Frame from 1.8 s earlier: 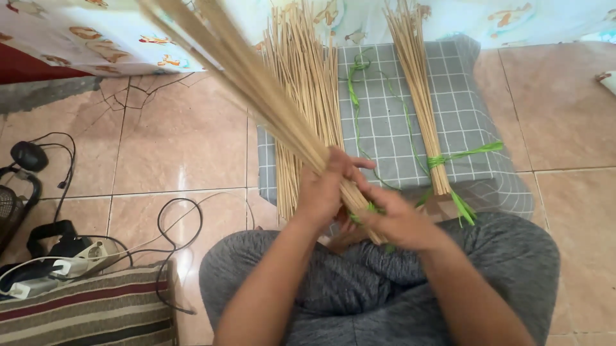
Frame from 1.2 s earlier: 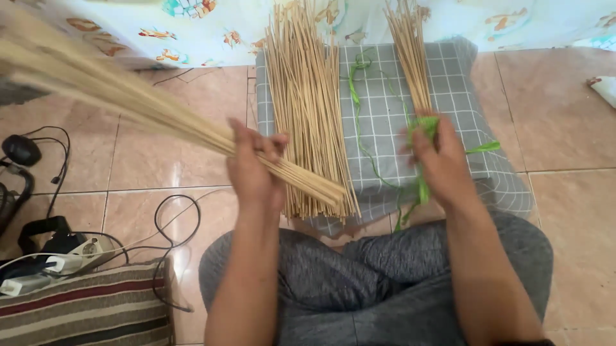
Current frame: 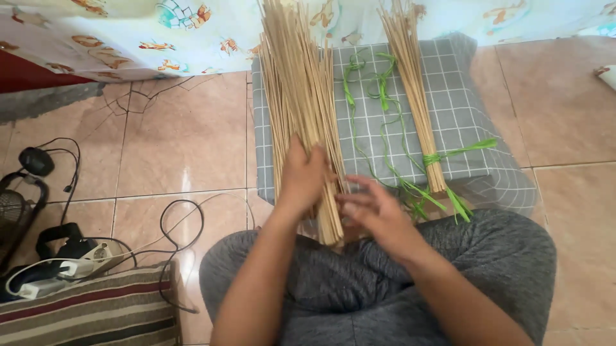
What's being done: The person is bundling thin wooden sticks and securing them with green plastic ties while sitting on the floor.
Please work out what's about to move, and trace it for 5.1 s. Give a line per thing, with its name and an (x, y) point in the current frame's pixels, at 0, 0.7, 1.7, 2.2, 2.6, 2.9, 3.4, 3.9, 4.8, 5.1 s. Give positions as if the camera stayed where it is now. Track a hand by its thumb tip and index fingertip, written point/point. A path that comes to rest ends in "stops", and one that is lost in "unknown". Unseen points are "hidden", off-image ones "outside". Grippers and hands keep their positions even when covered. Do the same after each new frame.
bundle of thin wooden sticks: (416, 96) (416, 96) (416, 96) (416, 96) (425, 89) (437, 91) (346, 103) (274, 105) (283, 107) (260, 105)
green plastic tie: (435, 159) (435, 159) (435, 159) (435, 159) (467, 129) (474, 128) (415, 157) (303, 184) (306, 184) (316, 179)
left hand: (318, 148)/(302, 141) (310, 133)/(288, 112) (310, 129)/(300, 119) unknown
right hand: (347, 207)/(347, 176) (370, 191)/(371, 161) (402, 170)/(402, 156) (433, 161)/(442, 145) (442, 159)/(457, 128) (454, 161)/(466, 130) (396, 205)/(395, 162) (355, 207)/(378, 157) (351, 200)/(346, 192) (348, 193)/(345, 189)

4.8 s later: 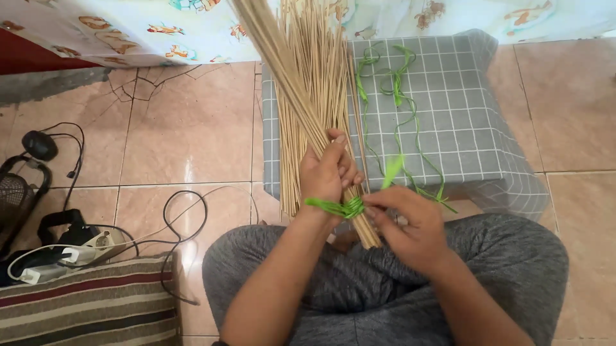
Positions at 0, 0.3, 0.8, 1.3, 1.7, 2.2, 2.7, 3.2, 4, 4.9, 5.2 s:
bundle of thin wooden sticks: (301, 108) (277, 105) (282, 95) (277, 95) (230, 105) (242, 111) (280, 111) (316, 103) (304, 104) (172, 143) (244, 103)
green plastic tie: (352, 207) (361, 200) (371, 205) (374, 197) (359, 185) (351, 188) (358, 207) (370, 220) (374, 218) (448, 123) (437, 121)
left hand: (340, 139)/(341, 132) (331, 139)/(329, 134) (346, 143)/(341, 130) (336, 138)/(335, 129) (306, 132)/(303, 125) (277, 127)/(299, 129) (308, 127)/(338, 152) (351, 139)/(369, 146) (335, 131)/(354, 162) (190, 127)/(219, 141) (270, 110)/(286, 124)
right hand: (367, 207)/(362, 198) (365, 200)/(362, 197) (382, 194)/(383, 195) (376, 205)/(368, 198) (362, 229)/(367, 220) (470, 200)/(455, 200) (385, 220)/(377, 190) (366, 207)/(353, 193) (355, 209)/(355, 179) (497, 121)/(489, 114) (438, 64)/(435, 70)

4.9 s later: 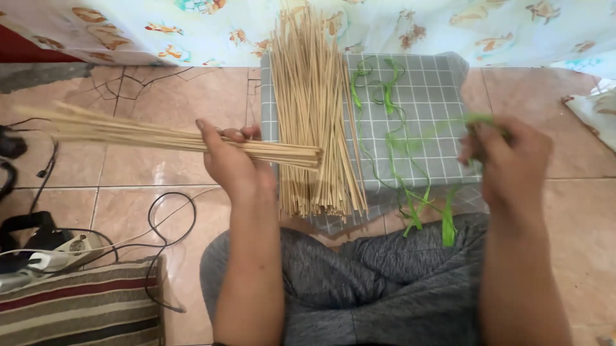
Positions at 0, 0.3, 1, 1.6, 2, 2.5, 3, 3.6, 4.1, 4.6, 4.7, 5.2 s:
bundle of thin wooden sticks: (178, 140) (254, 104) (283, 102) (288, 114) hidden hidden hidden hidden hidden hidden hidden hidden
green plastic tie: (443, 130) (427, 129) (426, 125) (426, 125) (426, 125) (426, 125) (426, 125) (418, 122) (407, 128) (424, 122) (424, 121) (435, 113)
left hand: (196, 126)/(225, 141) (278, 112)/(291, 127) (292, 135)/(267, 117) (303, 138)/(273, 130) (296, 135)/(269, 125) (300, 131)/(277, 118) (307, 132)/(289, 116) (315, 130)/(291, 112) (305, 131)/(278, 115) (294, 149)/(275, 138) (293, 150)/(274, 140) (298, 146)/(287, 156)
right hand: (482, 129)/(475, 123) (427, 79)/(424, 84) (438, 168)/(448, 154) (410, 169)/(413, 154) (409, 169)/(416, 151) (407, 170)/(414, 152) (403, 172)/(407, 155) (401, 151)/(402, 139) (403, 169)/(408, 156) (422, 158)/(428, 149) (424, 153)/(429, 147) (422, 155)/(425, 145)

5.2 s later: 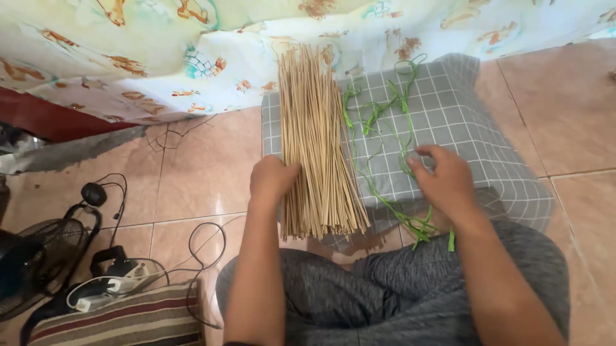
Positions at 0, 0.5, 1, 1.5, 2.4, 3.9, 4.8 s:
large handful of thin wooden sticks: (290, 154) (291, 147) (285, 142) (275, 144) (266, 143) (282, 116) (445, 90)
left hand: (292, 168)/(285, 178) (297, 169)/(284, 170) (291, 163)/(275, 155) (282, 159)/(277, 147) (279, 146)/(275, 143) (341, 140)/(318, 126) (392, 154)/(382, 144)
right hand: (411, 163)/(417, 152) (404, 165)/(411, 155) (400, 167)/(407, 155) (400, 168)/(406, 156) (401, 165)/(408, 151) (395, 164)/(396, 162) (371, 122)/(388, 87)

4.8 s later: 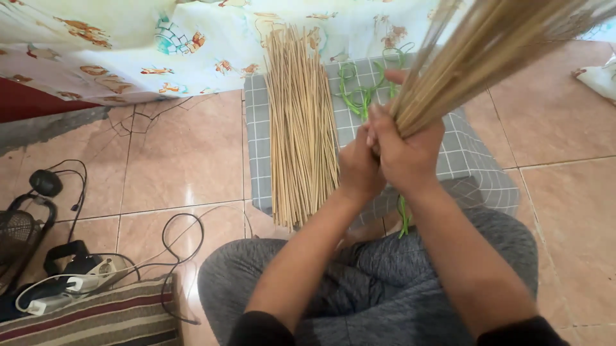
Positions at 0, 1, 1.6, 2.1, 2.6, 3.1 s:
large handful of thin wooden sticks: (448, 79) (427, 81) (443, 87) (455, 100) (453, 108) (454, 109)
left hand: (388, 144)/(379, 134) (375, 161)/(367, 158) (382, 168)/(379, 168) (316, 165)/(301, 164) (310, 155)/(305, 147) (310, 143)/(306, 143)
right hand: (374, 109)/(394, 72) (356, 122)/(367, 111) (366, 134)/(373, 122) (368, 134)/(372, 127) (374, 131)/(379, 125) (377, 129)/(380, 124)

